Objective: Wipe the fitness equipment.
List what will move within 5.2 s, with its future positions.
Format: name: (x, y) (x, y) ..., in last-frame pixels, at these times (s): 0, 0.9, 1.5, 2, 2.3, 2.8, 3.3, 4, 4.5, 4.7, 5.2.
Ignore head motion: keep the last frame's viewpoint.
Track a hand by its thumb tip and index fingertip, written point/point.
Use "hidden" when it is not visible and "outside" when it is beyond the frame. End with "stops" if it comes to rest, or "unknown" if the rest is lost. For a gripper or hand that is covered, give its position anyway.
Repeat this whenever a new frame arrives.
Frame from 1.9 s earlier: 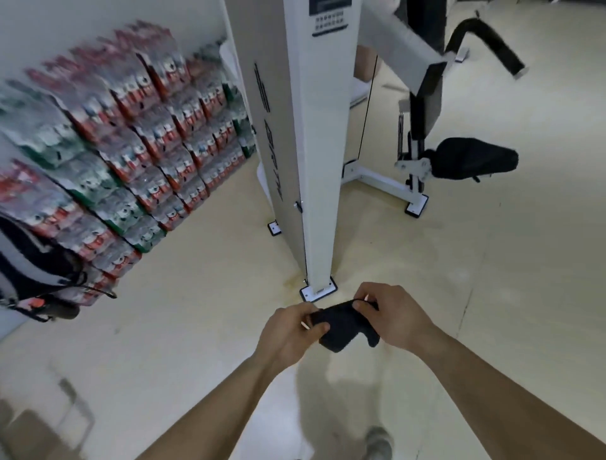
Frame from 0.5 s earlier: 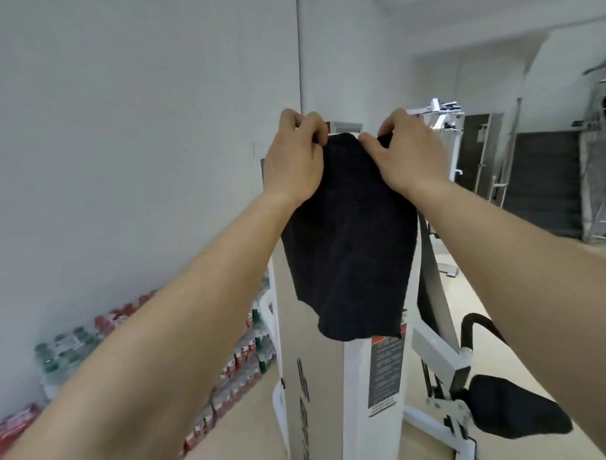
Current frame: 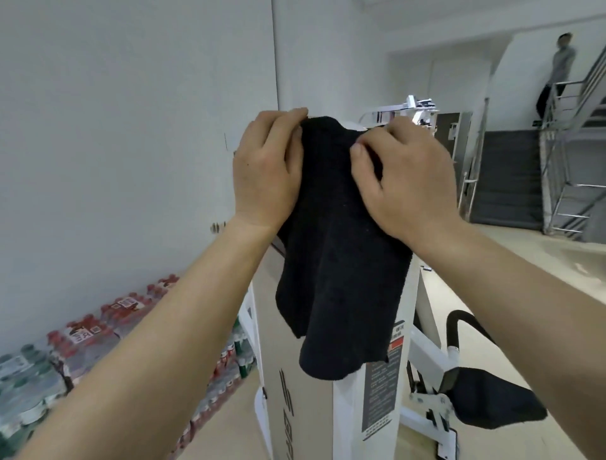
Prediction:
black cleaning cloth: (339, 251) (322, 238) (296, 206) (280, 199) (271, 190) (242, 177) (271, 185) (255, 177) (242, 174) (250, 178) (287, 189)
left hand: (290, 130)/(298, 114) (295, 121)/(313, 119) (283, 130)/(299, 116) (261, 127)/(276, 119) (256, 128)/(270, 122) (231, 133)/(243, 126) (257, 126)/(271, 120) (238, 124)/(255, 127) (227, 127)/(242, 128) (234, 127)/(249, 125) (272, 119)/(287, 117)
right hand: (359, 142)/(365, 143) (313, 146)/(334, 120) (285, 131)/(317, 112) (262, 128)/(284, 112) (258, 137)/(278, 117) (234, 134)/(250, 124) (259, 130)/(279, 120) (246, 130)/(261, 124) (228, 134)/(243, 128) (239, 132)/(253, 127) (271, 128)/(297, 112)

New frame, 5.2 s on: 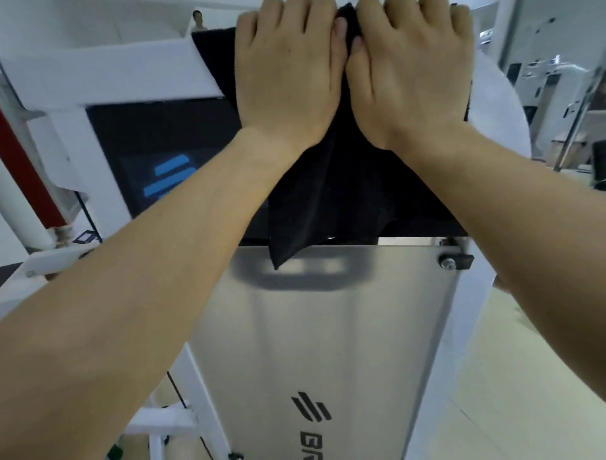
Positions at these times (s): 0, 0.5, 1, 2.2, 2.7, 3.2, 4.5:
black cleaning cloth: (345, 142) (253, 148) (125, 156) (424, 178) (458, 178) (457, 166) (353, 122)
left hand: (330, 18)/(318, 23) (215, 18)/(219, 40) (55, 38)/(76, 57) (439, 35)/(404, 41) (489, 57)/(453, 46) (492, 73)/(462, 32) (361, 31)/(386, 46)
right hand: (369, 31)/(377, 12) (247, 27)/(263, 21) (90, 60)/(116, 46) (496, 56)/(477, 18) (512, 76)/(458, 40) (479, 79)/(461, 50) (329, 37)/(306, 40)

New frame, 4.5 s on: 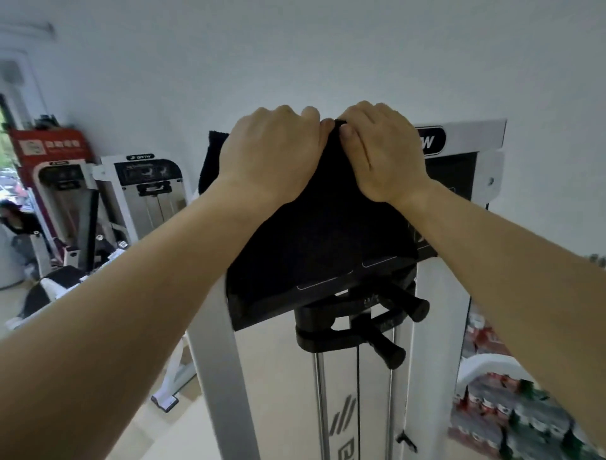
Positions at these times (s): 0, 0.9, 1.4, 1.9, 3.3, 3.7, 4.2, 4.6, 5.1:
black cleaning cloth: (324, 204) (373, 192) (461, 178) (382, 192) (203, 269) (193, 322) (202, 300) (210, 349) (226, 409)
left hand: (322, 116)/(292, 139) (383, 112)/(349, 137) (461, 116)/(454, 124) (389, 118)/(371, 128) (190, 206)/(214, 172) (178, 284)/(185, 236) (174, 253)/(188, 206) (186, 320)/(183, 268) (207, 393)/(205, 346)
right hand: (347, 120)/(346, 129) (394, 115)/(392, 133) (489, 110)/(480, 132) (413, 109)/(397, 134) (194, 226)/(234, 175) (197, 297)/(229, 249) (199, 276)/(239, 229) (210, 335)/(236, 288) (222, 401)/(243, 359)

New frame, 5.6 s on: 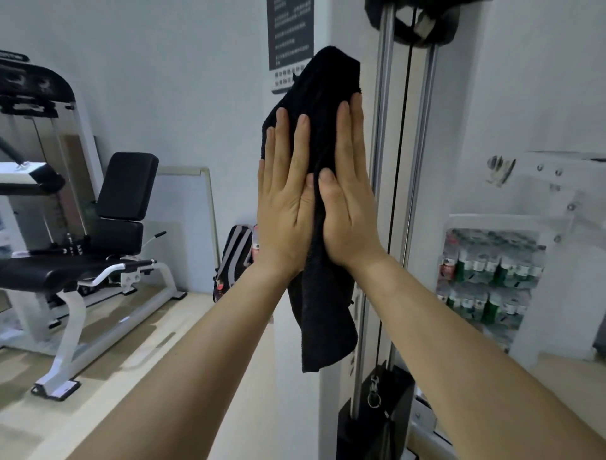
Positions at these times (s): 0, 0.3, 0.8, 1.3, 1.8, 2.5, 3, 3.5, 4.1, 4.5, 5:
black cleaning cloth: (317, 204) (315, 306) (315, 266) (305, 353) (300, 335) (294, 366) (297, 421) (298, 456) outside outside outside
left hand: (308, 167)/(295, 122) (309, 269)/(298, 227) (304, 230)/(290, 186) (303, 323)/(297, 284) (292, 319)/(292, 280) (279, 369)/(277, 330) (282, 417)/(279, 375) outside/(279, 423) outside/(283, 459) outside outside
right hand: (329, 166)/(347, 114) (324, 273)/(340, 228) (326, 235)/(343, 189) (307, 326)/(338, 280) (308, 303)/(346, 272) (307, 343)/(344, 313) (306, 396)/(345, 371) (308, 444)/(341, 422) outside/(340, 442) outside outside

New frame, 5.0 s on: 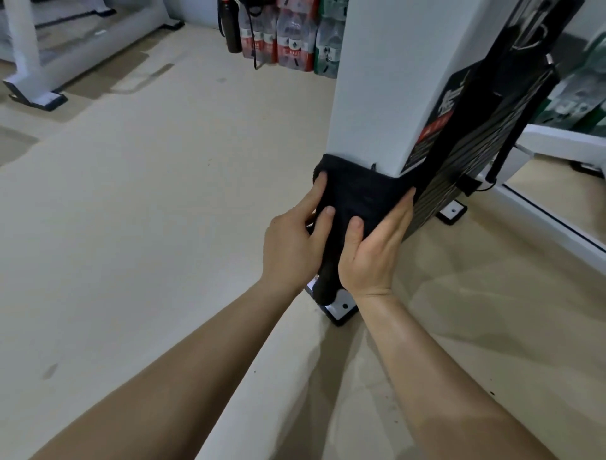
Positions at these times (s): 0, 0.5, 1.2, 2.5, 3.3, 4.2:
black cleaning cloth: (346, 213) (335, 223) (319, 292) hidden hidden hidden
left hand: (326, 208)/(323, 170) (315, 219)/(325, 192) (310, 289)/(318, 267) unknown
right hand: (356, 210)/(405, 193) (365, 195)/(411, 187) (332, 273)/(362, 267) unknown

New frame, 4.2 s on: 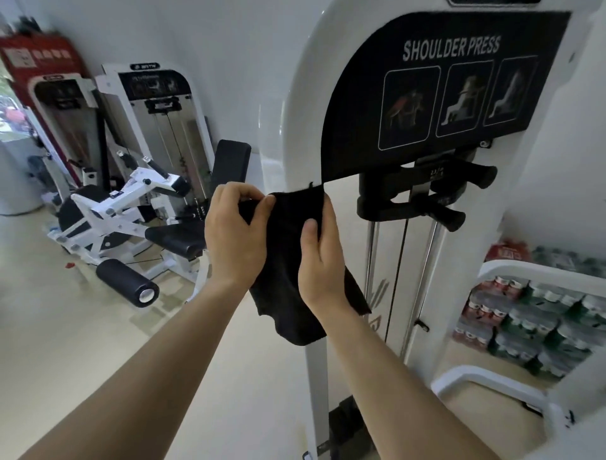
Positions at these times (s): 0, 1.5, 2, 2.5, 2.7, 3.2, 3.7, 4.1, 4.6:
black cleaning cloth: (294, 266) (291, 282) (291, 287) (291, 301) (294, 326) (302, 376) (308, 419) (311, 417) (311, 431)
left hand: (267, 196)/(259, 198) (270, 232)/(273, 225) (258, 234)/(263, 234) (280, 256)/(281, 258) (289, 288)/(287, 291) (295, 345)/(295, 350) (301, 385)/(301, 387) (306, 393)/(304, 392) (306, 412)/(306, 415)
right hand: (313, 217)/(314, 192) (319, 219)/(308, 220) (318, 214)/(309, 215) (322, 239)/(309, 243) (326, 280)/(313, 286) (320, 343)/(322, 327) (320, 395)/(323, 377) (323, 388)/(322, 374) (325, 402)/(323, 387)

